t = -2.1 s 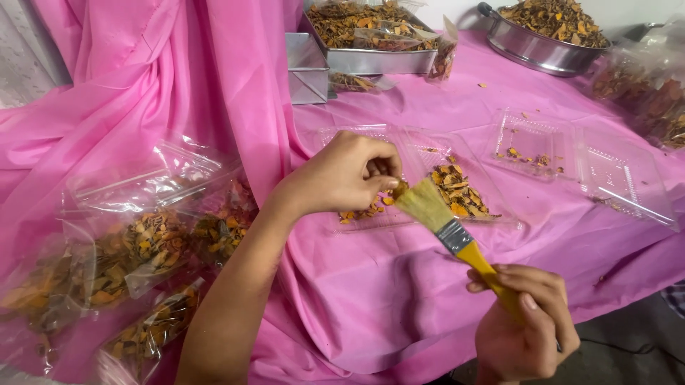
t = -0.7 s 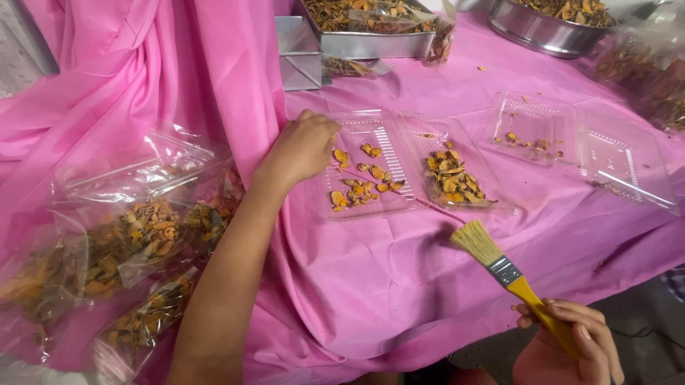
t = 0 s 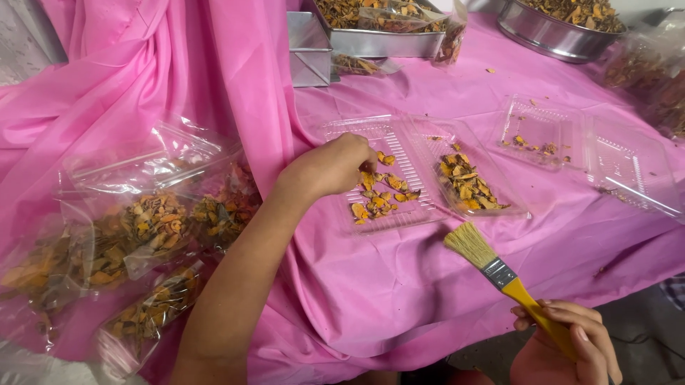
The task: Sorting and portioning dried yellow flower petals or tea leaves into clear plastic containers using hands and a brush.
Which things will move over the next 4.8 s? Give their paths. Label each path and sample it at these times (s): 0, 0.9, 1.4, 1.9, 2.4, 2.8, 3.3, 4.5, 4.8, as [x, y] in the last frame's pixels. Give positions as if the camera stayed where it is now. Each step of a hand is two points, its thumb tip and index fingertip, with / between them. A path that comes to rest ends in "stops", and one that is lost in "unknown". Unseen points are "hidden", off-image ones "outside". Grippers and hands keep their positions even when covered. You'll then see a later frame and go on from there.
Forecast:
yellow-handled paintbrush: [510, 283] [450, 226] [475, 224] [449, 246] [554, 276] [542, 281] [528, 285] [502, 215] [453, 198]
rounded dried yellow petal: hidden [394, 178] [421, 153] [424, 157] hidden hidden hidden hidden hidden
bunch of dried yellow petals: hidden hidden hidden hidden hidden [364, 185] [372, 201] [392, 157] [390, 151]
left hand: [349, 174]/[373, 175] [396, 168]/[407, 171] [411, 162]/[415, 156] [417, 163]/[417, 154] [452, 134]/[459, 131] [365, 149]/[387, 153] [357, 229]/[392, 188] [396, 160]/[399, 151] [392, 158]/[397, 147]
right hand: [577, 334]/[549, 326] [512, 275]/[489, 260] [527, 283]/[505, 264] [526, 295]/[505, 278] [625, 334]/[593, 314] [609, 332]/[577, 314] [594, 338]/[565, 326] [550, 270]/[532, 251] [501, 238]/[482, 225]

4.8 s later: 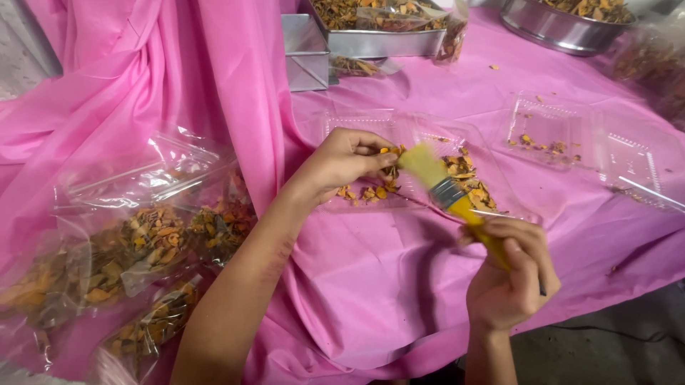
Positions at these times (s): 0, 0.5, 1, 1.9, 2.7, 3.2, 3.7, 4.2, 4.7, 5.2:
yellow-handled paintbrush: [458, 205] [567, 219] [619, 272] [572, 295] [549, 288] [507, 221] [569, 265] [581, 292] [543, 274] [490, 268]
bunch of dried yellow petals: [392, 156] [413, 141] hidden hidden hidden hidden hidden hidden hidden hidden
pinch of dried yellow petals: [372, 192] [372, 192] [372, 192] [394, 201] [384, 213] [420, 167] [455, 162] hidden hidden hidden
left hand: [394, 163]/[399, 152] [427, 150]/[427, 144] [427, 151]/[436, 151] [387, 224]/[394, 227] [358, 208]/[377, 223] [414, 172]/[425, 158] [452, 162]/[460, 156] [403, 202]/[396, 183] [402, 191]/[405, 184] [438, 198]/[446, 188]
right hand: [510, 248]/[489, 234] [622, 266]/[604, 253] outside/[665, 311] [653, 340]/[617, 323] [633, 338]/[591, 321] [580, 286]/[557, 263] [645, 323]/[610, 296] [658, 343]/[624, 325] [625, 325]/[589, 304] [579, 303]/[546, 285]

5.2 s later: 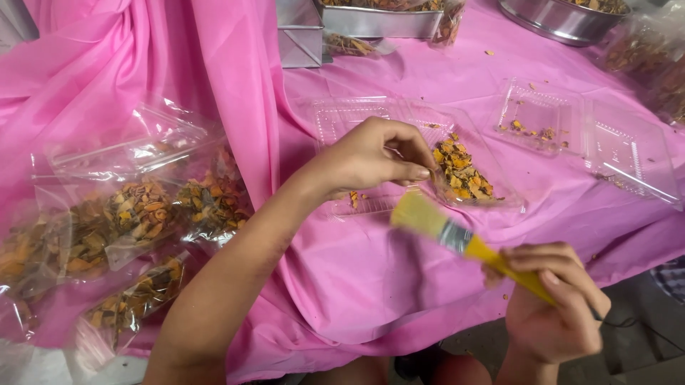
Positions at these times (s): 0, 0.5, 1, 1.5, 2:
yellow-handled paintbrush: [473, 247] [549, 258] [540, 265] [543, 227] [601, 281]
left hand: [425, 178]/[433, 167] [408, 115]/[418, 133] [315, 186]/[336, 200] [490, 180]/[491, 165] [474, 142]/[488, 148]
right hand: [555, 281]/[525, 264] [623, 305]/[588, 284] [611, 309]/[580, 296] [627, 290]/[602, 271] [684, 343]/[649, 324]

